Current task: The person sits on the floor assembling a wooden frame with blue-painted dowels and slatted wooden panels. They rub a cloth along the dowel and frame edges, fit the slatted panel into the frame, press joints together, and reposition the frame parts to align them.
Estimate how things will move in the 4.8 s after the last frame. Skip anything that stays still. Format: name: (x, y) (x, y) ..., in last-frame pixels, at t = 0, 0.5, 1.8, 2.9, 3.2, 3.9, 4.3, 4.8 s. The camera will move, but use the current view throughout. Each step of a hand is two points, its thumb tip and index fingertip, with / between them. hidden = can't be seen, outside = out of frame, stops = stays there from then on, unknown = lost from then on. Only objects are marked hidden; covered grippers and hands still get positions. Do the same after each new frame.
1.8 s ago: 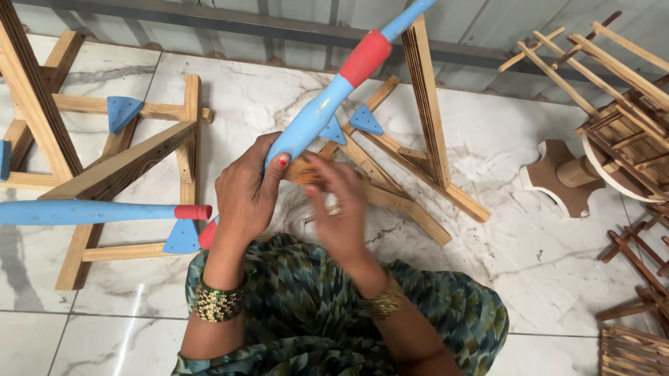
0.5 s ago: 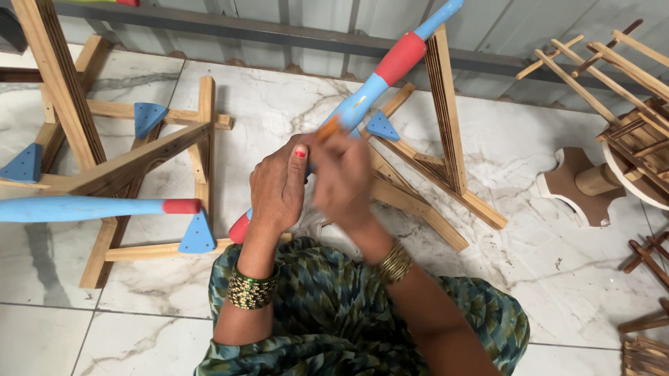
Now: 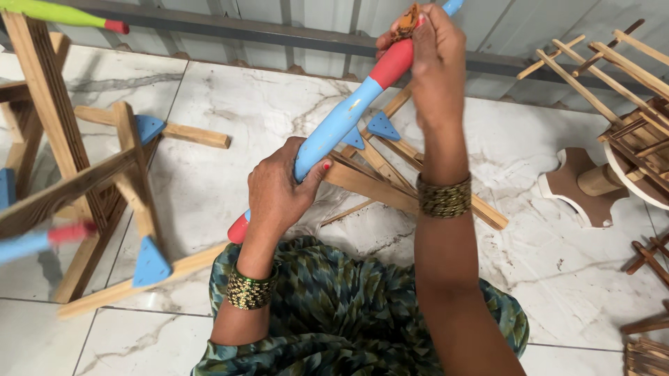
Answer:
wooden frame with blue and red handle: (366, 184) (348, 175) (362, 192) (358, 157) (345, 150) (366, 176) (354, 173) (355, 193)
small orange cloth: (406, 23) (350, 146) hidden (386, 157) (376, 65) hidden hidden hidden
left hand: (329, 163)/(312, 149) (331, 159)/(310, 148) (314, 178)/(286, 174) (298, 107)/(320, 124) (279, 108)/(319, 127) (320, 159)/(311, 159) (320, 151)/(308, 163) (305, 186)/(295, 180)
right hand: (423, 18)/(401, 28) (361, 125)/(346, 118) (416, 201)/(413, 196) (375, 173)/(375, 166) (369, 98)/(359, 80) (397, 23)/(393, 20) (400, 61)/(367, 67) (406, 191)/(404, 188)

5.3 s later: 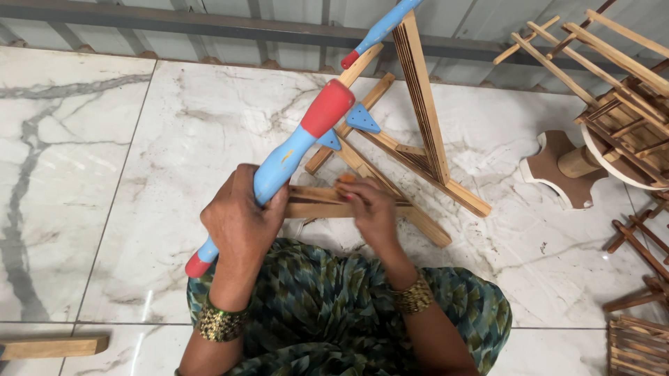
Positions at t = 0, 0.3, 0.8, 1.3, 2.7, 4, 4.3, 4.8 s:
wooden frame with blue and red handle: (329, 204) (328, 214) (329, 219) (323, 227) (278, 188) (320, 189) (322, 191) (319, 175)
small orange cloth: (345, 183) (389, 200) (389, 203) hidden hidden hidden (294, 125) (256, 204)
left hand: (283, 181)/(262, 180) (254, 201)/(238, 198) (253, 206)/(235, 204) (240, 224)/(224, 217) (135, 181)/(130, 174) (273, 206)/(293, 190) (273, 210)/(293, 186) (228, 191)/(288, 187)
right hand: (351, 196)/(342, 186) (394, 203)/(392, 198) (394, 205)/(391, 201) (367, 176)/(365, 171) (343, 156)/(354, 142) (361, 139)/(371, 143) (303, 112)/(303, 109) (282, 227)/(265, 218)

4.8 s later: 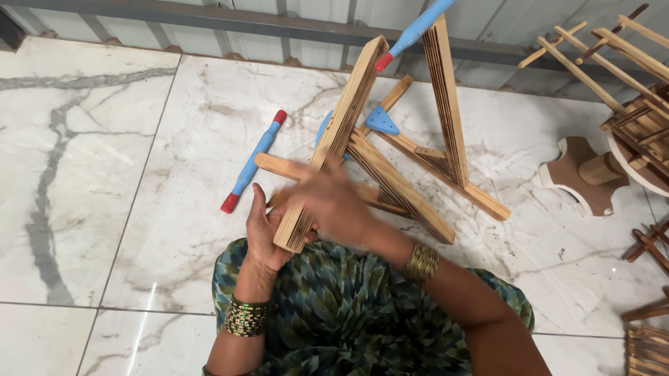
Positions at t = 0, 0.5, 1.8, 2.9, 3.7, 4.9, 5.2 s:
wooden frame with blue and red handle: (340, 172) (344, 188) (341, 185) (342, 186) (339, 185) (335, 185) (334, 183)
small orange cloth: (278, 198) (296, 215) (341, 99) (369, 166) (425, 217) (359, 197) (352, 180)
left hand: (250, 185)/(308, 183) (264, 187)/(307, 191) (314, 208)/(293, 171) (316, 193)/(294, 165) (309, 197)/(290, 169) (316, 192)/(296, 165) (317, 190)/(296, 164)
right hand: (302, 222)/(287, 213) (313, 231)/(303, 214) (353, 104)/(340, 95) (385, 179)/(384, 175) (428, 214)/(429, 209) (379, 175)/(378, 171) (359, 167)/(364, 153)

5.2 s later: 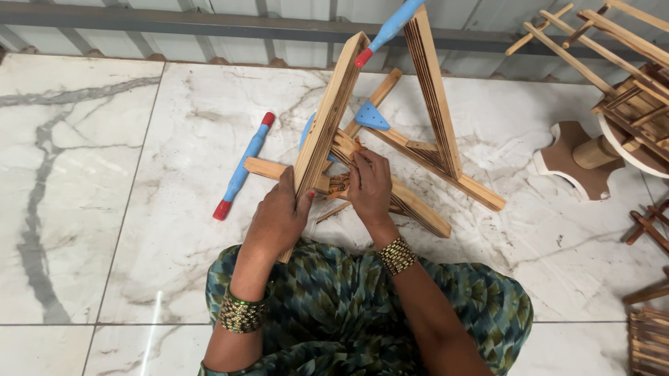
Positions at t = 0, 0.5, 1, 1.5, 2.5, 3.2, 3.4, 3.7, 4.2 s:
small orange cloth: (345, 180) (371, 226) (368, 211) (366, 198) (351, 164) (355, 122) (356, 110) (358, 92) hidden
left hand: (310, 193)/(287, 167) (311, 193)/(288, 167) (312, 199)/(289, 169) (317, 198)/(295, 170) (320, 234)/(293, 197) (319, 240)/(292, 199) (321, 247)/(292, 200) (326, 238)/(297, 193) (323, 245)/(293, 197)
right hand: (351, 166)/(355, 152) (372, 221)/(371, 207) (330, 198)/(328, 190) (373, 223)/(374, 217) (342, 191)/(337, 184) (316, 229)/(308, 218) (324, 206)/(315, 200) (357, 90)/(360, 83) (324, 198)/(314, 193)

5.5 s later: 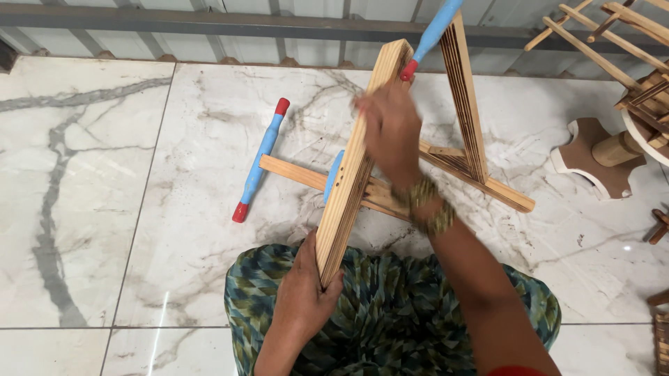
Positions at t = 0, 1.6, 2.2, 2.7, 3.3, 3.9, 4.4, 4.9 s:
wooden frame with blue and red handle: (350, 190) (347, 142) (347, 146) (359, 150) (367, 148) (359, 150) (363, 165) (366, 161)
small orange cloth: (359, 102) (412, 23) (324, 136) (347, 153) (343, 183) (347, 161) (348, 149) (330, 192)
left hand: (339, 272)/(307, 228) (273, 224)/(259, 191) (283, 213)/(277, 193) (352, 181)/(330, 136) (325, 152)/(323, 165) (319, 139)/(318, 159) (343, 131)/(358, 118) (341, 127)/(344, 139)
right hand: (370, 103)/(360, 102) outside/(436, 20) (338, 129)/(329, 128) (358, 165)/(353, 158) (357, 170)/(346, 163) (359, 174)/(361, 165) (351, 172)/(355, 169) (329, 205)/(326, 203)

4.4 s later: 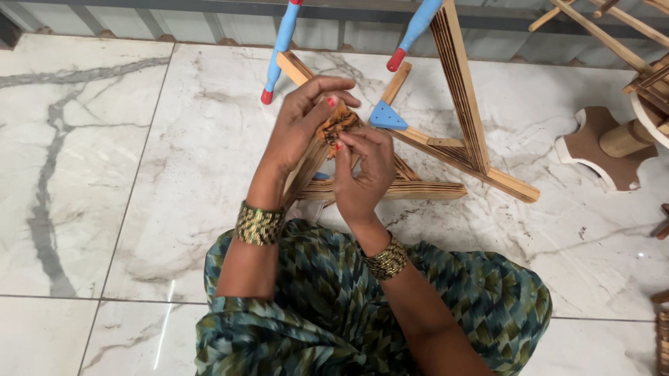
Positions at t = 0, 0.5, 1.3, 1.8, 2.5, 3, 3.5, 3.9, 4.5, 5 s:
small orange cloth: (337, 125) (323, 175) (377, 151) (382, 172) (355, 188) (334, 161) (433, 181) (320, 181) (384, 149) (454, 190)
left hand: (330, 105)/(346, 92) (330, 102)/(333, 116) (325, 101)/(328, 119) (329, 105)/(334, 121) (336, 102)/(335, 121) (331, 99)/(335, 116) (331, 96)/(329, 118) (332, 96)/(330, 118) stops
right hand: (339, 150)/(342, 146) (322, 188)/(318, 186) (386, 159)/(385, 157) (395, 181)/(392, 178) (348, 184)/(349, 178) (317, 179)/(314, 174) (429, 188)/(434, 182) (325, 189)/(326, 170) (390, 146)/(389, 146) (443, 187)/(449, 190)

